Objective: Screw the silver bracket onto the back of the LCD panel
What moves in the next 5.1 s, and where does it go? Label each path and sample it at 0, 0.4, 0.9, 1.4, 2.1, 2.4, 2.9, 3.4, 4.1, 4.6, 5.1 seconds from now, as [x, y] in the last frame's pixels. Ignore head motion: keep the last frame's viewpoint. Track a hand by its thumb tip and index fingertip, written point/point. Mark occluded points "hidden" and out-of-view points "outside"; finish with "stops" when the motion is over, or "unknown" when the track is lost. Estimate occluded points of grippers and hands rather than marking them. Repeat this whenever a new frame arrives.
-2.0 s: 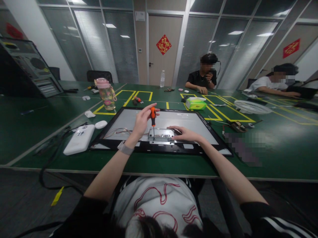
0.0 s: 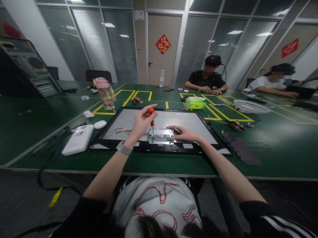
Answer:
orange and black screwdriver: [153, 122] [153, 122] [153, 122] [152, 122] [154, 122] [153, 122] [153, 122] [153, 122] [163, 124] [165, 125] [165, 125]
left hand: [156, 113]/[157, 105] [154, 111]/[156, 105] [152, 109]/[156, 106] [156, 113]/[157, 108] [154, 113]/[158, 108] [156, 113]/[158, 108] [156, 114]/[158, 107] [157, 114]/[157, 105] [163, 118]/[160, 110] [166, 121]/[166, 111] [166, 121]/[166, 111]

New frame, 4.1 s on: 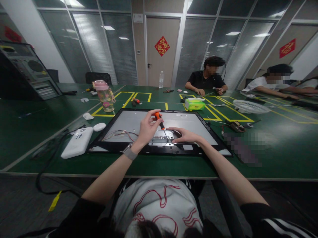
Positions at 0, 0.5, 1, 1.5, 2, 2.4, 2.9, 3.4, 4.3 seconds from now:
orange and black screwdriver: [162, 126] [164, 126] [164, 127] [164, 127] [165, 127] [166, 127] [168, 125] [169, 125] [167, 125]
left hand: [162, 119]/[160, 111] [166, 123]/[166, 113] [166, 122]/[166, 112] [166, 122]/[166, 112] [166, 122]/[167, 112] [166, 122]/[170, 113] [172, 117]/[174, 112] [170, 114]/[176, 111] [167, 114]/[171, 110]

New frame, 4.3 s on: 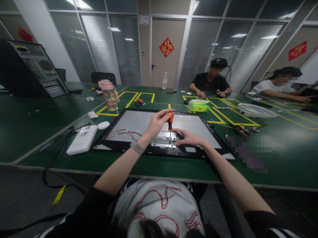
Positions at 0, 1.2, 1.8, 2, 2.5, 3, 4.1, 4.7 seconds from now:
left hand: [171, 115]/[175, 112] [168, 113]/[173, 111] [174, 118]/[175, 113] [172, 117]/[178, 110] [174, 118]/[175, 112] [169, 115]/[175, 108] [169, 116]/[174, 108] [174, 122]/[175, 111]

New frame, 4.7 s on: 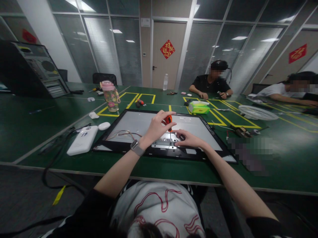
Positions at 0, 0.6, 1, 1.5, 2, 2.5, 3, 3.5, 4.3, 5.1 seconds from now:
orange and black screwdriver: [170, 128] [171, 127] [171, 127] [157, 121] [156, 126] [156, 127] stops
left hand: [175, 124]/[176, 113] [173, 125]/[176, 109] [172, 126]/[177, 111] [159, 116]/[156, 103] [159, 121]/[158, 110] [160, 119]/[159, 114] [157, 116]/[159, 112] [154, 114]/[159, 110] [158, 117]/[157, 112] [157, 118]/[157, 111]

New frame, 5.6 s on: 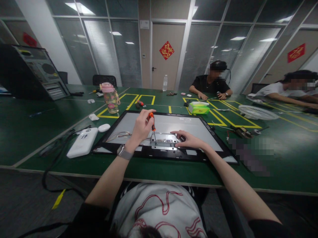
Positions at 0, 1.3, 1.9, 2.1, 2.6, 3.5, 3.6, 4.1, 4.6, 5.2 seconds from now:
orange and black screwdriver: [154, 127] [140, 123] [136, 131] [137, 130] [137, 130] [137, 130] [137, 130] [139, 116] [151, 123] [154, 127]
left hand: [153, 118]/[156, 113] [136, 120]/[135, 120] [141, 126]/[140, 124] [156, 142]/[157, 129] [154, 143]/[157, 132] [147, 123]/[147, 122] [138, 122]/[137, 123] [139, 117]/[136, 113] [150, 114]/[145, 107] [157, 121]/[156, 111]

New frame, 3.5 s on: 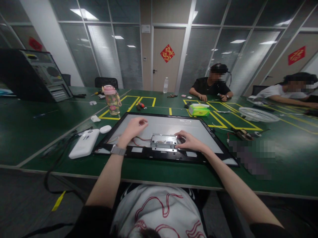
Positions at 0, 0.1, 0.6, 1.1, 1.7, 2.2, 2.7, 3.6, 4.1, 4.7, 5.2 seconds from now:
orange and black screwdriver: [137, 131] [137, 131] [140, 117] [152, 125] [155, 129] [155, 130] [158, 130] [155, 130] stops
left hand: [147, 125]/[148, 124] [139, 124]/[138, 125] [140, 118]/[137, 114] [151, 116]/[146, 109] [157, 123]/[157, 113] [156, 120]/[158, 116] [162, 124]/[163, 119] [159, 121]/[160, 118] [158, 120]/[159, 116] [153, 116]/[157, 112] [154, 118]/[158, 112]

